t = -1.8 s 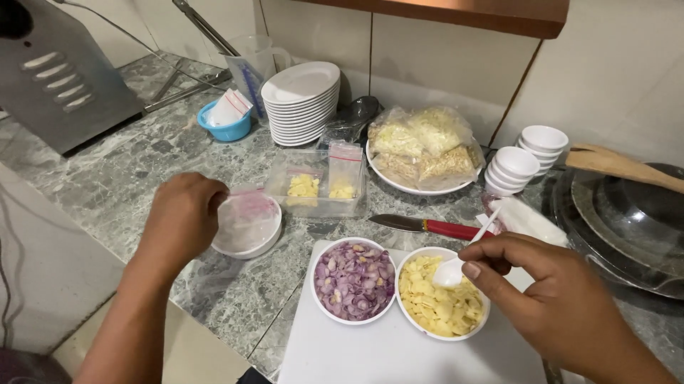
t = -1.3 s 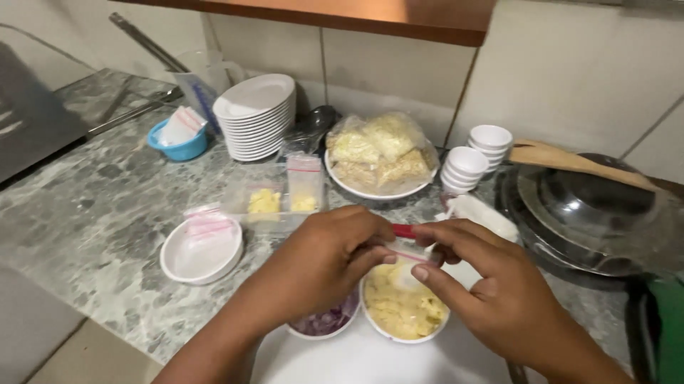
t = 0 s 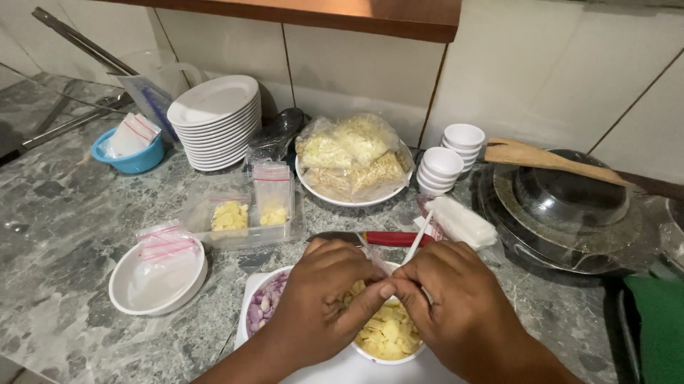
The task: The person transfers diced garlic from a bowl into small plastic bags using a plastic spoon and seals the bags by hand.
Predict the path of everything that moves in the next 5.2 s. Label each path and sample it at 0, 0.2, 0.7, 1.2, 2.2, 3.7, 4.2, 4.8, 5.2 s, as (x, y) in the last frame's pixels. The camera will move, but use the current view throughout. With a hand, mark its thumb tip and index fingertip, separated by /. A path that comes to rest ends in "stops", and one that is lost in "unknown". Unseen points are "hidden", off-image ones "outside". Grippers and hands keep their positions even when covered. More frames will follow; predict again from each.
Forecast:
small clear zip bag with red seal: (376, 267) (376, 262) (367, 259) (368, 257) (360, 278) (382, 305) (375, 299) (365, 292) (343, 264)
left hand: (391, 287)/(387, 281) (382, 279)/(384, 287) (384, 290)/(373, 306) (381, 286)/(372, 295) (357, 290)/(329, 312) (375, 293)/(375, 296) (380, 309)/(383, 292) (374, 287)/(363, 279) (356, 268)/(345, 251)
right hand: (397, 280)/(408, 291) (385, 291)/(412, 297) (392, 287)/(392, 288) (388, 291)/(385, 294) (402, 312)/(371, 273) (356, 363)/(391, 342) (361, 351)/(394, 346) (382, 313)/(383, 292) (412, 231)/(437, 192)

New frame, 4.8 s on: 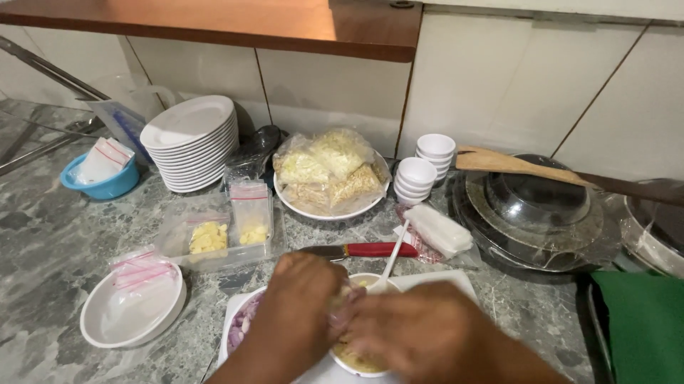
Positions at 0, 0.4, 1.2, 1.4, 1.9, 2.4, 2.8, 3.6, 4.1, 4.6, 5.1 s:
white plastic spoon: (390, 262) (388, 265) (397, 269) (396, 269) (400, 264) (407, 256) (411, 247) (401, 252) (380, 288) (384, 297) (416, 256)
small clear zip bag with red seal: (344, 306) (322, 279) (323, 277) (324, 277) (326, 278) (328, 279) (332, 286) (339, 299) (344, 302) (343, 298) (312, 270)
left hand: (354, 300)/(342, 293) (335, 282)/(323, 266) (345, 279)/(335, 263) (346, 279)/(337, 259) (347, 280)/(338, 261) (346, 279)/(337, 264) (350, 291)/(339, 264) (364, 304)/(350, 281) (370, 310)/(349, 280) (369, 308)/(347, 286) (342, 273)/(322, 268)
right hand: (360, 327)/(360, 305) (388, 242)/(412, 201) (398, 245)/(390, 244) (396, 241)/(390, 243) (406, 232)/(398, 232) (419, 217)/(412, 219) (437, 208)/(431, 205) (429, 217)/(424, 220) (384, 289)/(379, 278) (399, 303)/(393, 292) (438, 239)/(432, 231)

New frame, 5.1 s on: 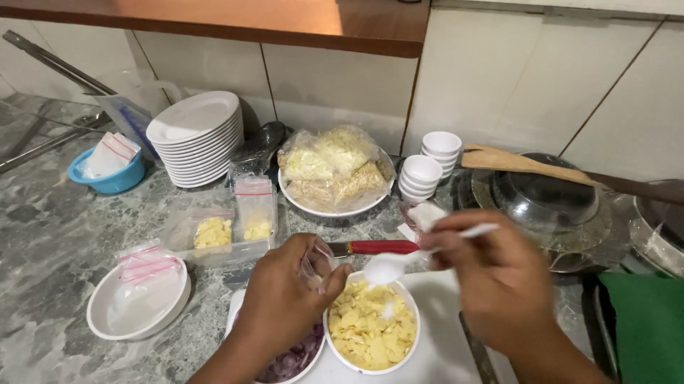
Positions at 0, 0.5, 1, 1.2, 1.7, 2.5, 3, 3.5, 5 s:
white plastic spoon: (421, 254) (388, 270) (377, 286) (384, 286) (392, 286) (402, 255) (394, 264) (395, 263) (410, 246)
small clear zip bag with red seal: (316, 267) (321, 267) (319, 268) (318, 269) (321, 270) (322, 271) (323, 272) (322, 271) (339, 289)
left hand: (346, 270)/(326, 264) (348, 270)/(328, 261) (348, 271)/(329, 263) (349, 271)/(329, 262) (352, 274)/(331, 261) (350, 273)/(329, 265) (352, 273)/(332, 268) (351, 273)/(331, 261) (353, 305)/(336, 282)
right hand: (443, 238)/(437, 230) (394, 247)/(384, 246) (391, 261)/(379, 252) (395, 257)/(380, 253) (397, 259)/(385, 259) (410, 234)/(403, 230) (401, 235)/(394, 234) (408, 228)/(399, 228) (442, 209)/(435, 205)

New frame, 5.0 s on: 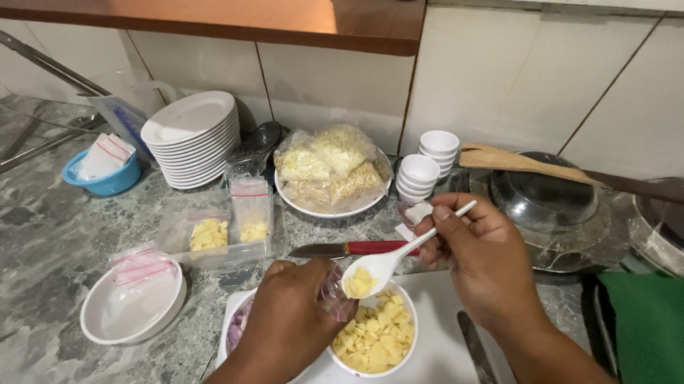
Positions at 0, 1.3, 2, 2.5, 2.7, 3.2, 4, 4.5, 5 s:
white plastic spoon: (407, 249) (420, 273) (388, 274) (385, 261) stops
small clear zip bag with red seal: (336, 292) (365, 289) (330, 244) (335, 250) (343, 255) (346, 257) (348, 255) (348, 258) (352, 265)
left hand: (351, 308)/(333, 284) (358, 296)/(369, 269) (329, 257)/(334, 239) (346, 282)/(340, 250) (349, 286)/(348, 263) (351, 289)/(344, 278) (355, 297)/(354, 263) (350, 285)/(356, 269) (353, 288)/(363, 263)
right hand: (440, 211)/(432, 206) (443, 252)/(445, 244) (390, 244)/(387, 227) (381, 269)/(379, 225) (354, 293)/(350, 273) (370, 277)/(363, 266) (354, 300)/(350, 256) (361, 290)/(350, 273) (364, 287)/(361, 280)

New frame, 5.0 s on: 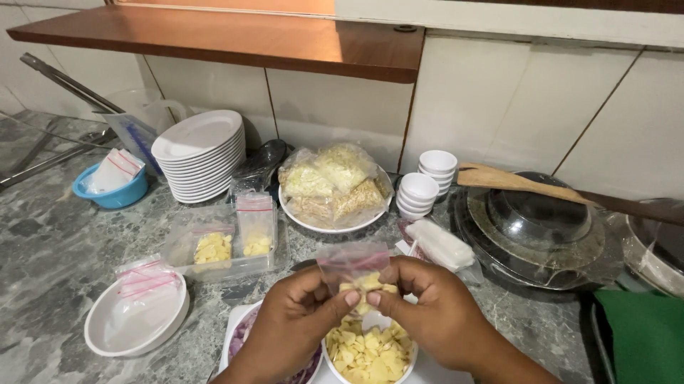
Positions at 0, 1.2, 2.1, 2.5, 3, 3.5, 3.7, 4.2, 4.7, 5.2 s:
small clear zip bag with red seal: (357, 275) (370, 285) (364, 293) (362, 297) (346, 303) (348, 323) (351, 326) hidden hidden hidden
left hand: (358, 297)/(368, 274) (350, 287)/(368, 285) (359, 305)/(349, 300) (357, 299)/(356, 287) (381, 336)/(346, 253) (379, 365)/(369, 274) (369, 358)/(368, 291) (346, 340)/(360, 322) (391, 373)/(400, 362) (363, 355)/(382, 349)
right hand: (368, 298)/(366, 291) (383, 270)/(375, 285) (380, 278)/(373, 257) (390, 282)/(391, 279) (365, 311)/(369, 316) (361, 350)/(368, 345) (360, 363)/(389, 359) (487, 351)/(476, 339) (518, 338)/(512, 335) (517, 322)/(519, 322)

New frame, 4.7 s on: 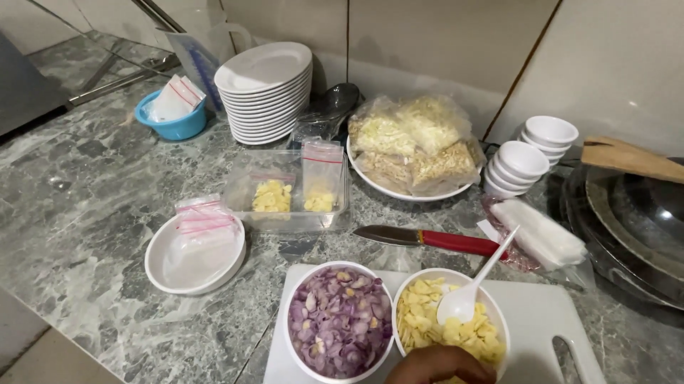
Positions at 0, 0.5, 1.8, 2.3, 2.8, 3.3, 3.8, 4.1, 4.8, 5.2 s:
white plastic spoon: (480, 277) (480, 277) (480, 277) (469, 282) (456, 287) (454, 299) (482, 289) (483, 289) (484, 274) (474, 278)
small clear zip bag with red seal: hidden hidden (413, 285) (384, 259) (369, 243) (375, 244) (386, 252) (385, 251) (395, 261) (397, 265)
left hand: outside/(493, 381) (447, 363)/(467, 358) (454, 307)/(444, 281) (428, 268)/(406, 257) (409, 242)/(400, 234) (413, 252)/(403, 237) (423, 259)/(405, 246) (420, 262)/(403, 247) (428, 275)/(409, 257) (429, 279)/(410, 260)
right hand: (592, 354)/(585, 349) (600, 340)/(604, 340) (522, 259)/(550, 216) (482, 254)/(483, 273) (488, 268)/(477, 263) (474, 276)/(462, 275) (505, 274)/(490, 264) (502, 272)/(483, 270) (499, 249)/(488, 248) (486, 251)/(475, 251)

